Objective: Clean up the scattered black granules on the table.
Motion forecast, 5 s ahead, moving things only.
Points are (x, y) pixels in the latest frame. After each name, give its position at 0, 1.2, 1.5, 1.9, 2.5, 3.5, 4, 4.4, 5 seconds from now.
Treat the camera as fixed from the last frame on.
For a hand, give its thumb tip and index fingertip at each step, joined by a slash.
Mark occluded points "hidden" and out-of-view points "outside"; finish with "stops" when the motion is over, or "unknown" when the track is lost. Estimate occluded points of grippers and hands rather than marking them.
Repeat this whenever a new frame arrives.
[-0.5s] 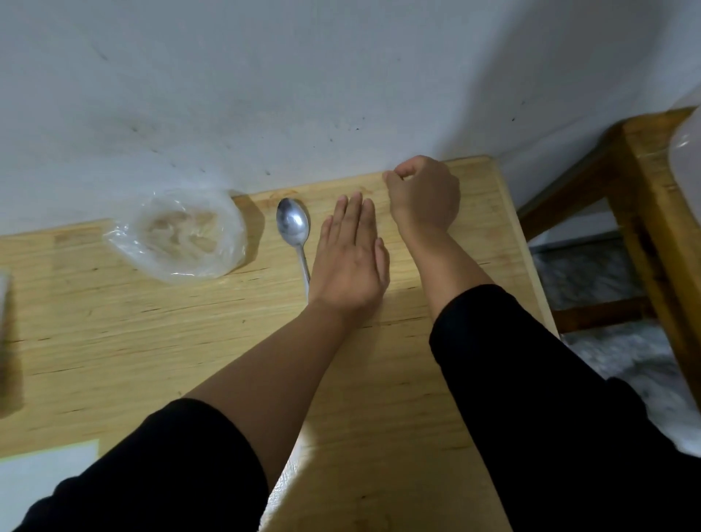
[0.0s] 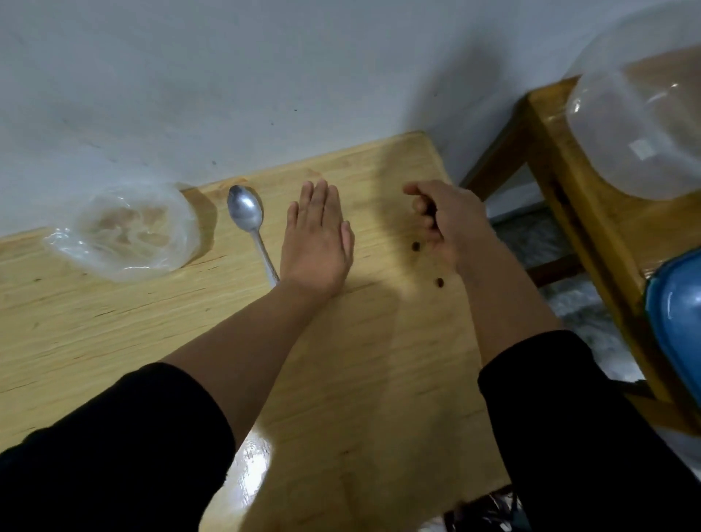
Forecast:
small black granule: (416, 247) (416, 247) (437, 276) hidden hidden hidden hidden hidden hidden
left hand: (342, 220)/(327, 184) (417, 273)/(408, 232) (415, 274)/(408, 233) (419, 285)/(415, 242) (513, 450)/(528, 400) (520, 484)/(543, 433) (335, 343)/(338, 270) (95, 333)/(104, 285) (115, 351)/(108, 298)
right hand: (420, 189)/(405, 191) (485, 269)/(463, 267) (436, 282)/(443, 267) (446, 286)/(443, 282) (590, 519)/(578, 510) outside (419, 403)/(466, 361) (192, 295)/(220, 247) (181, 265)/(179, 251)

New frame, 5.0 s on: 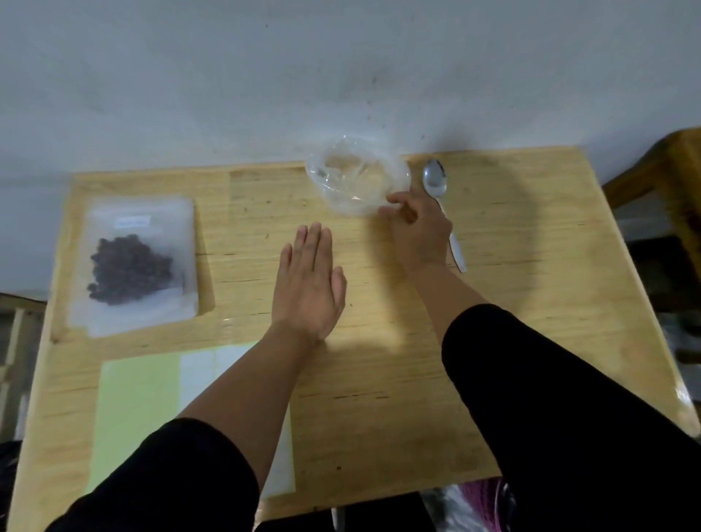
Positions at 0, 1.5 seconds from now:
clear crumpled plastic bag: (358, 176) outside
left hand: (338, 266)/(323, 227) (574, 407)/(579, 363)
right hand: (392, 212)/(391, 200) outside

